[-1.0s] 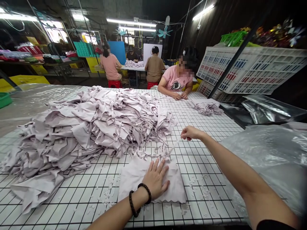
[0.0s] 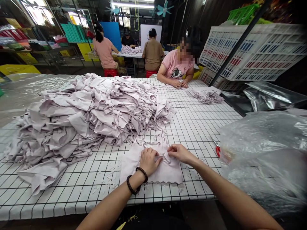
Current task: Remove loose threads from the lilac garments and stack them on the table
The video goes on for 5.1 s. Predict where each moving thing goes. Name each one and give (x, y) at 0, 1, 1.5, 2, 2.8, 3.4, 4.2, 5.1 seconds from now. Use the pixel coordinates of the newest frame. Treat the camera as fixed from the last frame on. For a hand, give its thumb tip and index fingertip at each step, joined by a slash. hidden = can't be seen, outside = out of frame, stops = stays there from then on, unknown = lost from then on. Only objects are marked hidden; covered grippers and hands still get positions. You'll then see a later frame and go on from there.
left hand: (161, 158)/(158, 156) (162, 158)/(159, 157) (162, 157)/(160, 157) (161, 156)/(159, 158) (141, 154)/(142, 152) (140, 154)/(142, 151) (137, 138)/(139, 140) (131, 135)/(134, 135)
right hand: (168, 154)/(168, 153) (165, 154)/(166, 149) (163, 155)/(165, 151) (160, 153)/(164, 151) (142, 141)/(139, 140) (147, 123)/(145, 123) (142, 139)/(135, 137) (140, 153)/(143, 153)

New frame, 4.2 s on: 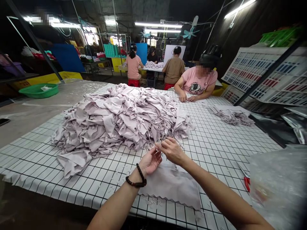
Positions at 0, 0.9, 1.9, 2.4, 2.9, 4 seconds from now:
left hand: (156, 147)/(158, 149) (151, 143)/(153, 143) (156, 170)/(154, 168) stops
right hand: (162, 149)/(155, 145) (159, 162)/(161, 163) (158, 165)/(161, 162) (160, 168)/(159, 168) (161, 168)/(158, 169) (158, 167)/(158, 167)

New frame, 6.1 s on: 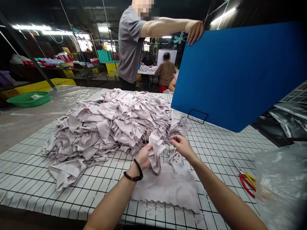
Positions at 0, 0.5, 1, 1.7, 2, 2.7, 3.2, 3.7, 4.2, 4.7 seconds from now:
lilac scalloped camisole: (156, 150) (156, 158) (170, 156) (176, 156) (181, 155) (181, 150) (184, 144) (189, 144) (172, 128) (170, 155)
left hand: (155, 144)/(157, 142) (158, 155)/(159, 149) (158, 161)/(160, 157) (166, 145)/(163, 147) (172, 150)/(169, 142) (168, 144)/(169, 145) (168, 142)/(170, 140) (166, 132)/(166, 130) (153, 121)/(153, 118) (143, 156)/(147, 156)
right hand: (169, 140)/(168, 142) (160, 147)/(163, 148) (190, 150)/(187, 146) (196, 149)/(193, 149) (197, 150)/(194, 142) (178, 157)/(183, 156) (203, 134)/(201, 134) (219, 140)/(219, 139) (197, 123)/(197, 120) (203, 159)/(198, 160)

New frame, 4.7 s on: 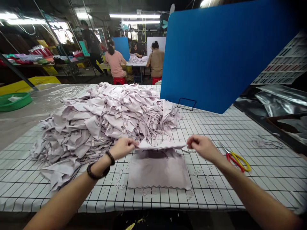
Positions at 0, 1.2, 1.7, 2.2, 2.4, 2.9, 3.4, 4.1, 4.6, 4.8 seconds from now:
lilac scalloped camisole: (161, 144) (159, 168) stops
left hand: (134, 148)/(139, 148) (171, 161)/(172, 154) (172, 161)/(173, 154) (170, 150)/(172, 152) (172, 151)/(173, 152) (174, 146)/(169, 140) (171, 145)/(172, 149) (168, 159)/(166, 159) stops
right hand: (191, 145)/(187, 146) (176, 144)/(177, 145) (192, 133)/(195, 133) (172, 164)/(167, 156) (177, 162)/(178, 158) (176, 171)/(175, 168) (177, 157)/(176, 154) (172, 156)/(172, 155) stops

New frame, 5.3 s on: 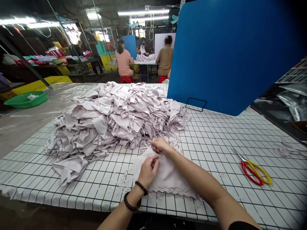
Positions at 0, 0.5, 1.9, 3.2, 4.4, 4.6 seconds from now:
left hand: (158, 161)/(159, 157) (155, 159)/(156, 153) (152, 164)/(150, 158) (156, 162)/(154, 160) (153, 159)/(149, 151) (149, 154)/(148, 151)
right hand: (148, 141)/(153, 145) (160, 118)/(158, 119) (154, 159)/(155, 159) (159, 160)/(159, 161) (152, 127)/(152, 126) (148, 113)/(147, 114)

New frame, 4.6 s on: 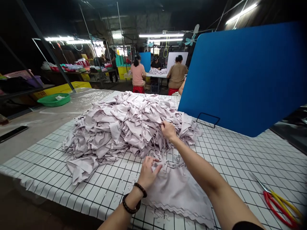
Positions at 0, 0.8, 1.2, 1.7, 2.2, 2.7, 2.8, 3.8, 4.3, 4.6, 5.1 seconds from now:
lilac scalloped camisole: (159, 125) (164, 153) (162, 159) (169, 160) (181, 159) (189, 158) (188, 158) (180, 157) (179, 144) (185, 154) (196, 175)
left hand: (161, 165)/(159, 161) (156, 142)/(167, 143) (157, 146)/(166, 147) (159, 145)/(161, 143) (164, 168)/(162, 162) (183, 157)/(179, 153) (181, 162)/(178, 161) (148, 137)/(143, 136) (146, 126)/(146, 120) unknown
right hand: (162, 123)/(161, 124) (170, 138)/(167, 145) (163, 145)/(166, 147) (177, 143)/(178, 143) (199, 133)/(198, 134) (199, 135)/(197, 135) (205, 130)/(202, 130) (219, 164)/(229, 168) (222, 148)/(226, 150) (224, 174)/(216, 131) (188, 142)/(191, 142)

